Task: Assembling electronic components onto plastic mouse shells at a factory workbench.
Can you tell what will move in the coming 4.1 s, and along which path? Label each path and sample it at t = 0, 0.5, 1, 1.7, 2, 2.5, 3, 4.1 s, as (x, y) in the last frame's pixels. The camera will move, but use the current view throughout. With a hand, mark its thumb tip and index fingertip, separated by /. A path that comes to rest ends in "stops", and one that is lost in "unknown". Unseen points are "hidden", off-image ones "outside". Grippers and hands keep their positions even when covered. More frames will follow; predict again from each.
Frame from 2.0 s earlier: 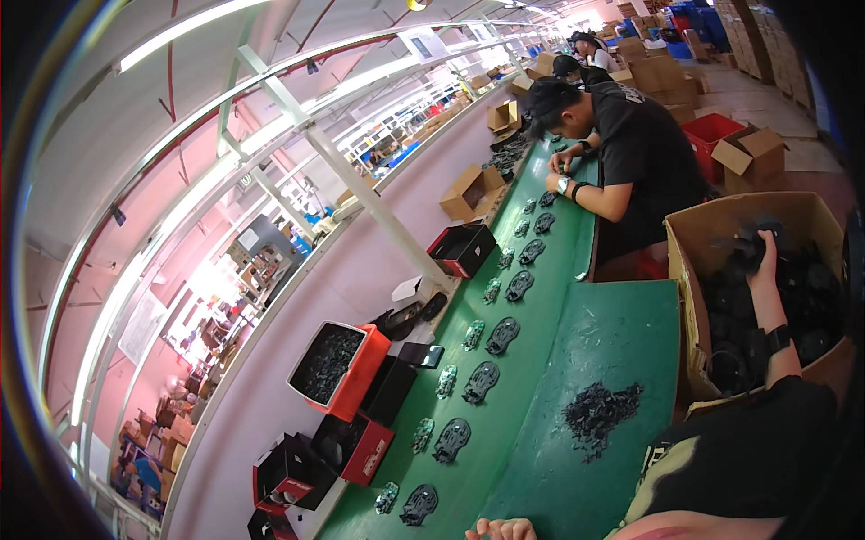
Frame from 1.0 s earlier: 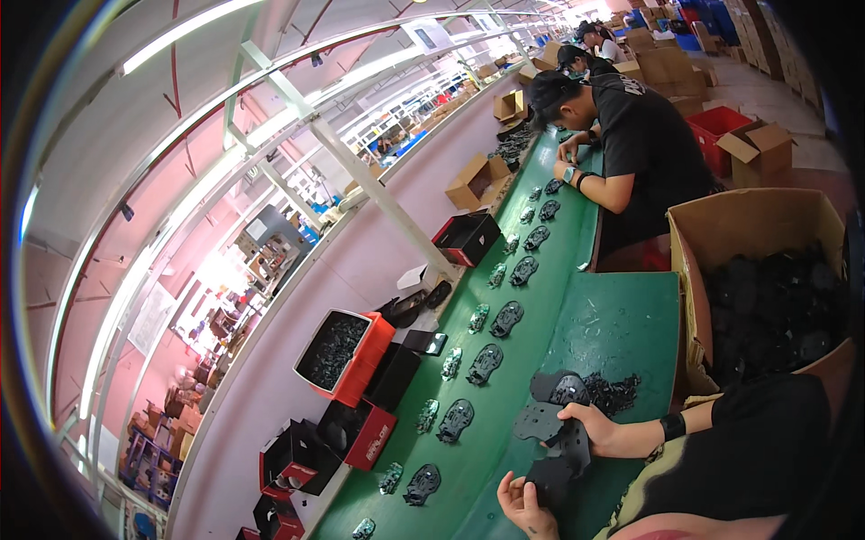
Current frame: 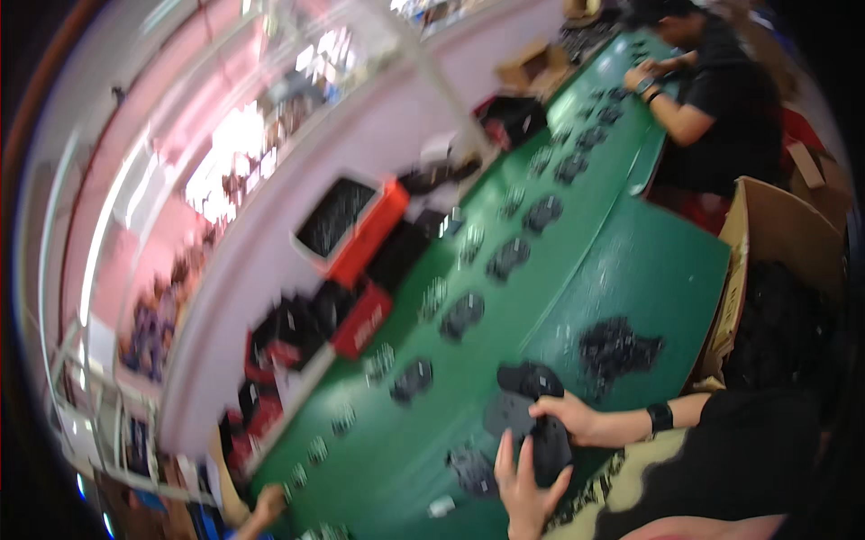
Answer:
black plastic mouse shell: (510, 416) (510, 437) (492, 446) (486, 426) (477, 437) (474, 448) (479, 452) (479, 452)
black plastic mouse shell: hidden hidden (498, 439) (524, 400) (515, 407) (503, 409) stops
black plastic mouse shell: (530, 381) (525, 405) (530, 387) (572, 416) (573, 384) (523, 385) (530, 382) (538, 372)
black plastic mouse shell: (550, 450) (561, 453) (574, 451) (574, 451) (574, 451) (574, 451) (590, 449) (553, 488)
left hand: (567, 464)/(529, 439) (547, 456)/(507, 433) (497, 442)/(468, 435) (531, 432)/(526, 406) (531, 441)/(518, 413) (532, 446)/(529, 426) (596, 461)/(591, 437) (528, 466)/(522, 455)
right hand: (532, 409)/(521, 402) (546, 426)/(527, 410) (543, 404)/(525, 397) (591, 390)/(560, 397) (587, 374)/(573, 359) (536, 367)/(526, 350) (540, 357)/(521, 347) (581, 329)/(572, 313)

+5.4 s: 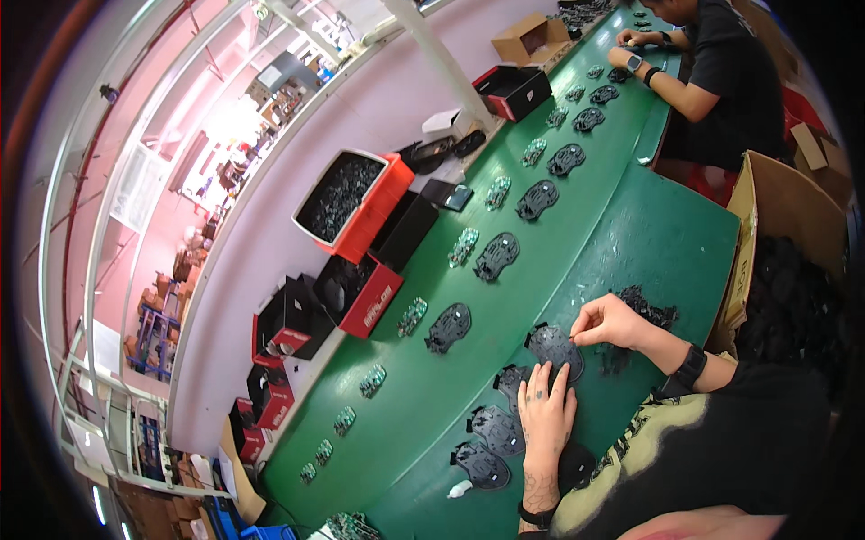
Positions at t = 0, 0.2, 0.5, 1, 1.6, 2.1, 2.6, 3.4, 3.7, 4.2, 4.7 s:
left hand: (570, 391)/(565, 366) (571, 387)/(563, 365) (550, 389)/(541, 376) (556, 376)/(555, 375) (574, 385)/(572, 364) (576, 392)/(579, 362) unknown
right hand: (578, 340)/(576, 335) (575, 345)/(575, 338) (553, 383)/(552, 378) (567, 374)/(560, 368) (583, 337)/(579, 335) (585, 346)/(581, 342) (582, 346)/(581, 341) (616, 287)/(617, 282) (598, 295)/(599, 294) (554, 383)/(549, 379) (555, 386)/(553, 380)

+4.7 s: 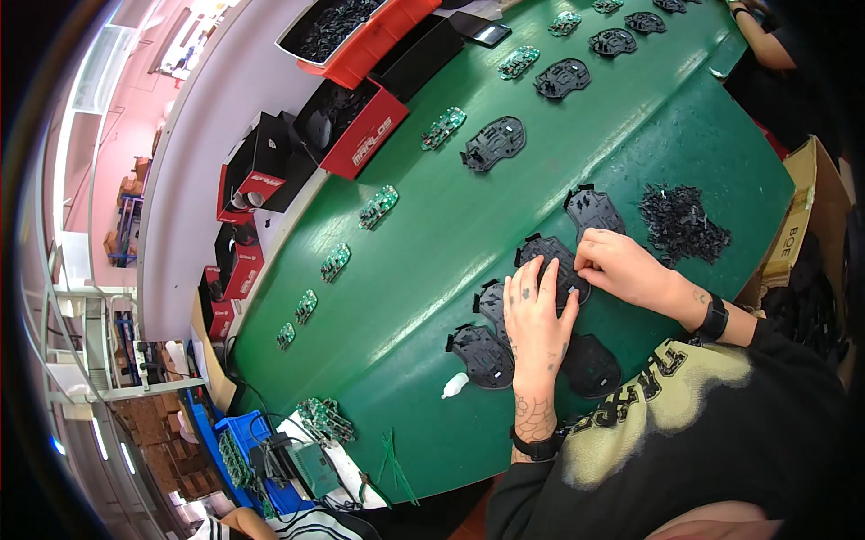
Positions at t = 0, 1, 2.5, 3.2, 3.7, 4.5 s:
right hand: (585, 275)/(586, 267) (673, 178)/(676, 175) (569, 281)/(563, 277) (553, 307)/(548, 302) (546, 301)/(545, 296) (664, 189)/(665, 182)

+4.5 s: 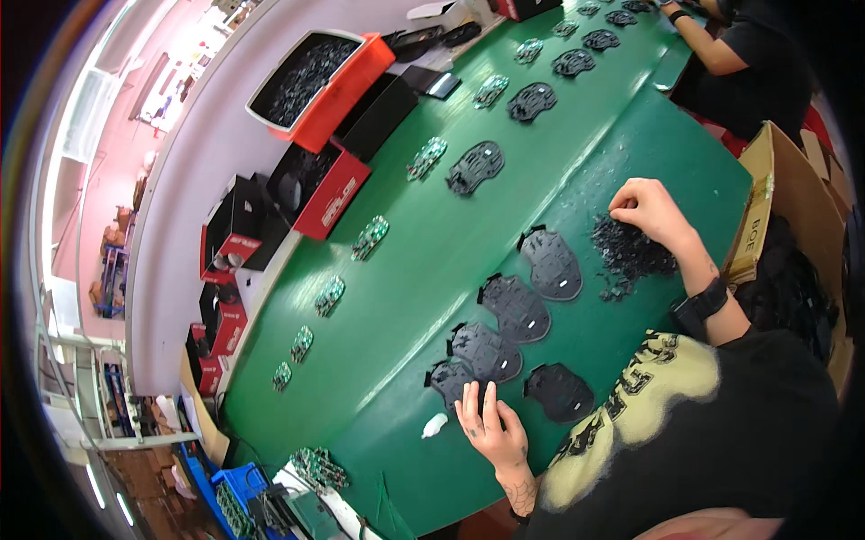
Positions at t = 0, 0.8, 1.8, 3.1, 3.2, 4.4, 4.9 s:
left hand: (499, 403)/(491, 384) (501, 419)/(489, 406) (501, 407)/(492, 400) (493, 408)/(484, 399) (492, 407)/(484, 399) (487, 407)/(477, 399) (484, 408)/(474, 395)
right hand: (617, 214)/(618, 207) (606, 214)/(608, 208) (499, 384)/(489, 380) (473, 389)/(471, 379) (472, 388)/(471, 379) (466, 388)/(461, 377) (483, 372)/(479, 361)

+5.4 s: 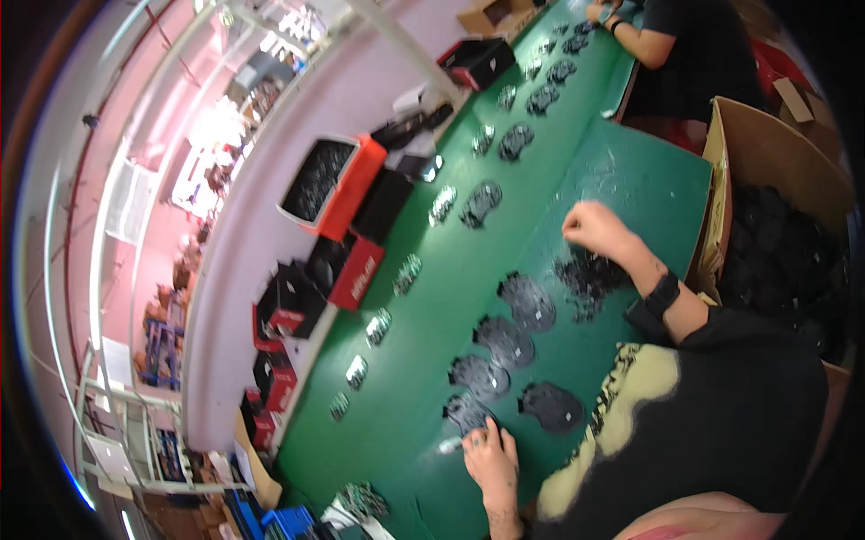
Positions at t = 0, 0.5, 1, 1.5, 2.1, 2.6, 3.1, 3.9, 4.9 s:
left hand: (503, 431)/(491, 419) (510, 440)/(494, 425) (552, 436)/(548, 418) (586, 416)/(578, 400) (581, 419)/(575, 404) (583, 416)/(575, 401) (584, 416)/(579, 397) (570, 403)/(560, 397) (578, 420)/(571, 410)
right hand: (568, 235)/(568, 230) (566, 260)/(564, 252) (567, 252)/(564, 244) (558, 347)/(559, 340) (571, 344)/(567, 339) (589, 360)/(568, 348) (586, 418)/(549, 392) (572, 396)/(565, 393) (576, 398)/(571, 393)

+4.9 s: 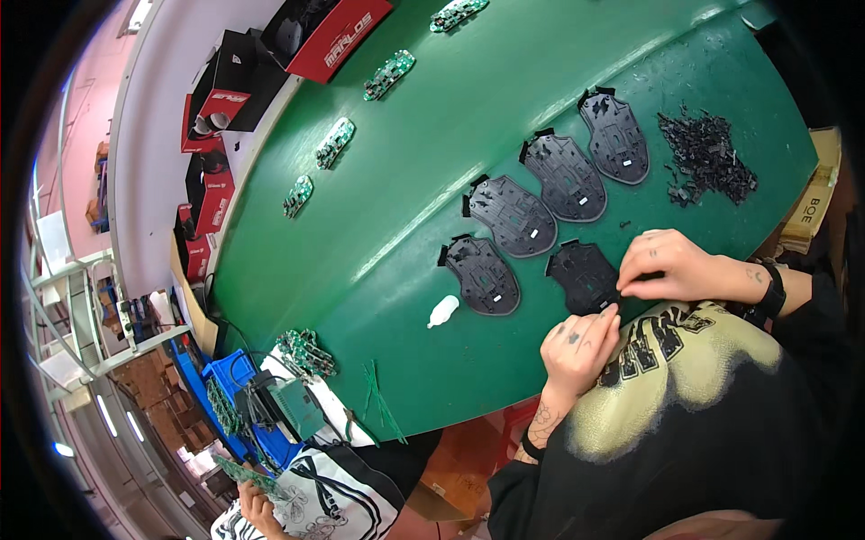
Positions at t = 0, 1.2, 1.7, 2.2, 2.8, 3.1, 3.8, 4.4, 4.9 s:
small white glue bottle: (443, 310) (443, 310) (438, 311) (506, 296) (529, 287) (531, 284) (581, 217) (574, 219) (632, 172)
left hand: (613, 319)/(613, 306) (612, 318)/(619, 305) (443, 306)/(393, 305) (519, 306)/(474, 287) (516, 317)/(504, 306) (517, 316)/(505, 304) (512, 319)/(502, 307) stops
right hand: (630, 296)/(628, 287) (620, 284)/(616, 268) (568, 243)/(577, 233) (511, 271)/(500, 291) (533, 302)/(521, 284) (534, 300)/(523, 281) (573, 226)/(569, 211) (568, 226)/(563, 209) (621, 172)/(622, 163)

